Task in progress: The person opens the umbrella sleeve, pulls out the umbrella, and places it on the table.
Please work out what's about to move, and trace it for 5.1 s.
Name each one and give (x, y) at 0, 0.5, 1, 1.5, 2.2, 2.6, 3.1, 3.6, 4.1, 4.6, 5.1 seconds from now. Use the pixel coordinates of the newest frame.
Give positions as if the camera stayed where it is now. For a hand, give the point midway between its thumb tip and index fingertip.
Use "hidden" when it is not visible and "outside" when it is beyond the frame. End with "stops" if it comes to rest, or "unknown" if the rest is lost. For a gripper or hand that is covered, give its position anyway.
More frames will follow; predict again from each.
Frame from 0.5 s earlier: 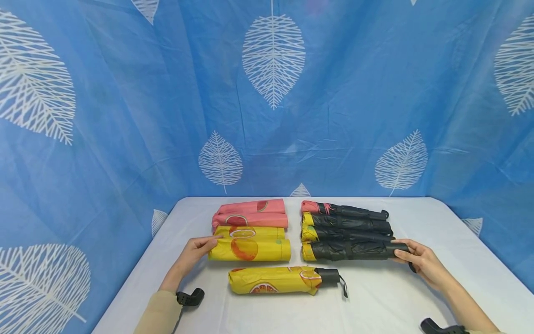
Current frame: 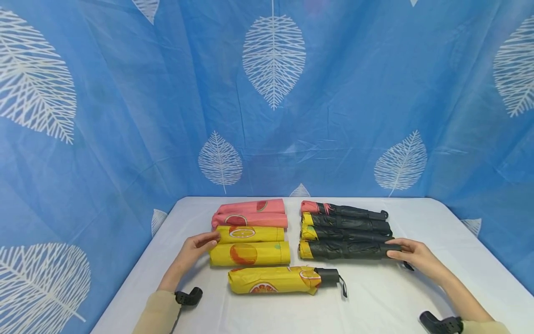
yellow orange-slice print umbrella sleeve: (275, 280) (275, 280) (275, 280) (275, 280) (274, 281) (273, 280) (273, 255) (277, 250) (276, 250) (275, 250) (272, 254)
black and yellow folded umbrella: (327, 276) (327, 276) (327, 276) (327, 276) (327, 278) (327, 275) (333, 250) (339, 245) (339, 246) (341, 246) (344, 248)
left hand: (219, 239) (222, 240) (234, 266) (238, 274) (247, 279) (248, 277) (240, 252) (242, 247) (237, 247) (235, 251) (231, 251)
right hand: (390, 248) (391, 251) (372, 241) (337, 267) (329, 280) (330, 277) (335, 248) (342, 243) (349, 241) (357, 242) (371, 244)

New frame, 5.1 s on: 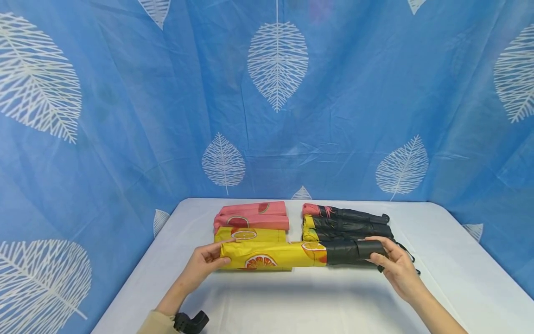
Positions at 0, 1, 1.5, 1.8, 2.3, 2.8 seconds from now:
yellow orange-slice print umbrella sleeve: (274, 255) (256, 254) (250, 261) (249, 269) (249, 276) (249, 279)
black and yellow folded umbrella: (345, 250) (357, 256) (365, 261) (365, 264) (360, 272) (357, 274)
left hand: (233, 252) (218, 255) (213, 260) (212, 267) (212, 274) (213, 275)
right hand: (372, 246) (408, 254) (418, 259) (419, 263) (410, 266) (404, 269)

